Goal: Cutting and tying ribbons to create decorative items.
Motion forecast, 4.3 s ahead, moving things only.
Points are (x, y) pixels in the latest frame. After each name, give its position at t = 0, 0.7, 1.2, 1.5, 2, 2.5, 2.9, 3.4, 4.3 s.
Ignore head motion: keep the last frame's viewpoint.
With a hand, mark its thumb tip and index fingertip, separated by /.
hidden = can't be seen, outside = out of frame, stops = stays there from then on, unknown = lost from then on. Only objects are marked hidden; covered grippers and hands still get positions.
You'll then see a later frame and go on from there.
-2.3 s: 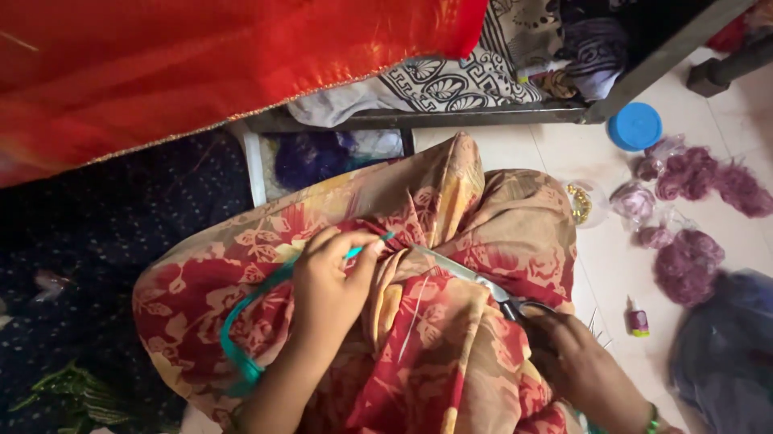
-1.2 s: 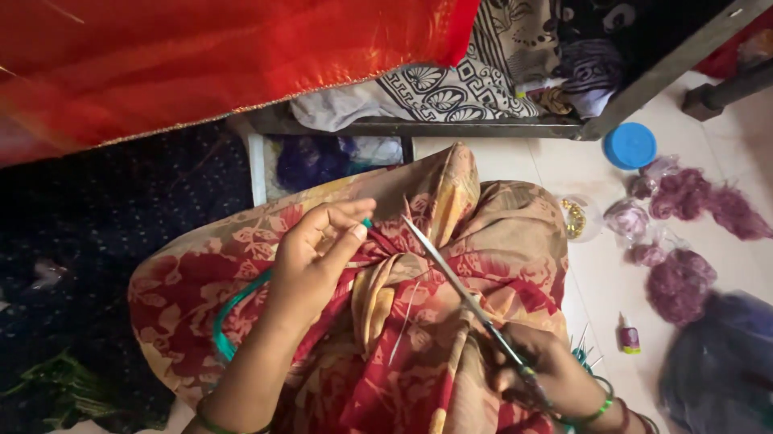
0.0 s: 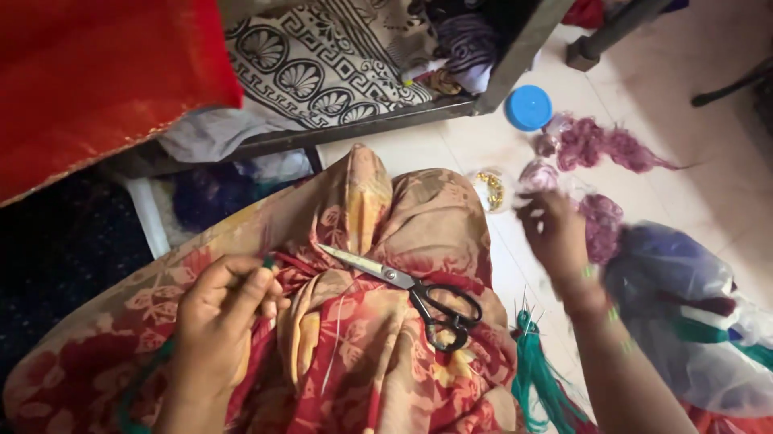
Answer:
teal silk thread bundle: (155, 359) (159, 352) (147, 362) (150, 358) (150, 355) (154, 352) (153, 354) (151, 351) (143, 375)
left hand: (262, 277)/(267, 275) (260, 286)/(265, 280) (250, 304)/(257, 300) (254, 304)/(261, 303) (257, 306)/(261, 304) (261, 304)/(266, 302) (261, 305)/(265, 308) (266, 306)/(270, 305) (325, 316)/(327, 311)
right hand: (517, 216)/(516, 207) (489, 186)/(493, 181) (472, 183)/(478, 183) (472, 187)/(480, 185) (495, 190)/(490, 182) (504, 180)/(497, 176) (500, 193)/(509, 168) (494, 192)/(496, 184) (362, 310)/(342, 288)

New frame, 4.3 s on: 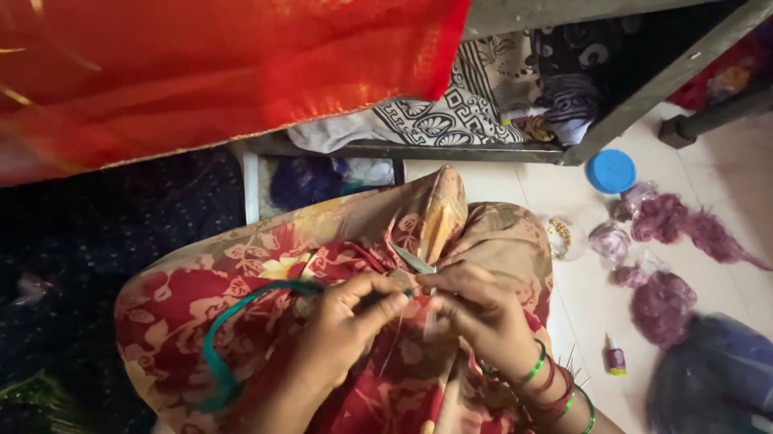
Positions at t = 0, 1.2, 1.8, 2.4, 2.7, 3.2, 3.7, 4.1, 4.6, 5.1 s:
teal silk thread bundle: (242, 303) (239, 308) (241, 309) (242, 310) (241, 307) (245, 304) (245, 307) (490, 258) (369, 219) (414, 248)
long thin needle: hidden hidden hidden hidden hidden hidden hidden hidden (402, 247) (527, 135)
left hand: (400, 301)/(402, 297) (387, 307)/(386, 295) (391, 310)/(389, 299) (396, 320)/(392, 310) (395, 333)/(393, 322) (404, 325)/(400, 317) (401, 331)/(394, 323) (395, 361)/(394, 352) (335, 192)/(353, 194) (414, 142)/(418, 173)
right hand: (438, 304)/(425, 279) (415, 323)/(417, 309) (408, 323)/(414, 311) (407, 329)/(413, 317) (425, 327)/(408, 316) (413, 303)/(409, 305) (416, 311)/(414, 307) (603, 161)/(595, 168) (418, 232)/(418, 217) (461, 173)/(455, 163)

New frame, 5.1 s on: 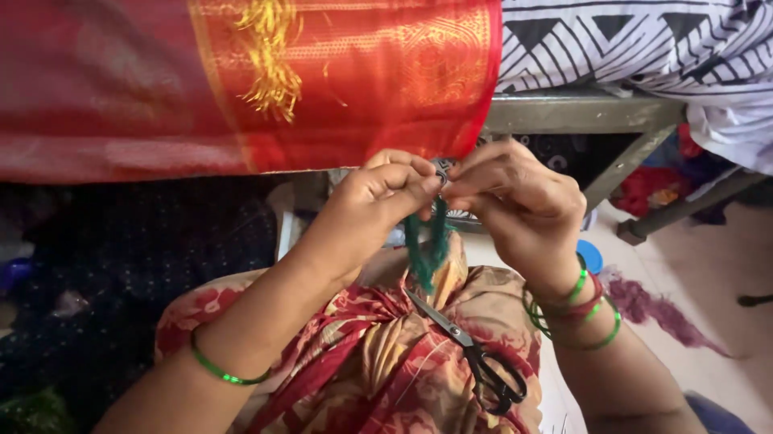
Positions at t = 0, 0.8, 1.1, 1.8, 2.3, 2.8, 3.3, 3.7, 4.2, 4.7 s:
teal silk thread bundle: (425, 251) (523, 175) (543, 190) (459, 241) (480, 259) (494, 284) (503, 298) (503, 308) (507, 309) (487, 318)
long thin needle: (493, 181) (643, 45) (684, 67) hidden hidden hidden (436, 241) (446, 290) hidden hidden
left hand: (427, 186)/(427, 207) (442, 282)/(441, 289) (441, 292)/(439, 301) (474, 221)/(472, 209) (467, 252)/(464, 242) (501, 266)/(505, 255) (444, 262)/(453, 261) (456, 309)/(460, 308) (463, 324)/(463, 325) (431, 332)/(428, 334)
right hand: (457, 201)/(455, 191) (692, 18)/(653, 26) (756, 46)/(670, 52) (490, 196)/(491, 188) (484, 225)/(482, 223) (506, 250)/(508, 237) (562, 332)/(559, 338) (509, 424)/(513, 389) (547, 332)/(548, 323) (539, 328)/(545, 329)

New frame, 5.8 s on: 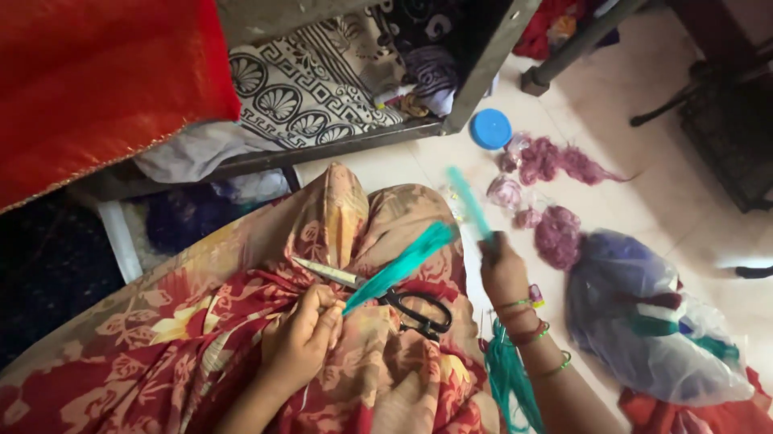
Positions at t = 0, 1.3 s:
light turquoise comb: (471, 207) (418, 213)
left hand: (335, 307)/(334, 310) (346, 292)/(341, 295)
right hand: (478, 250)/(480, 249) (449, 252)/(457, 233)

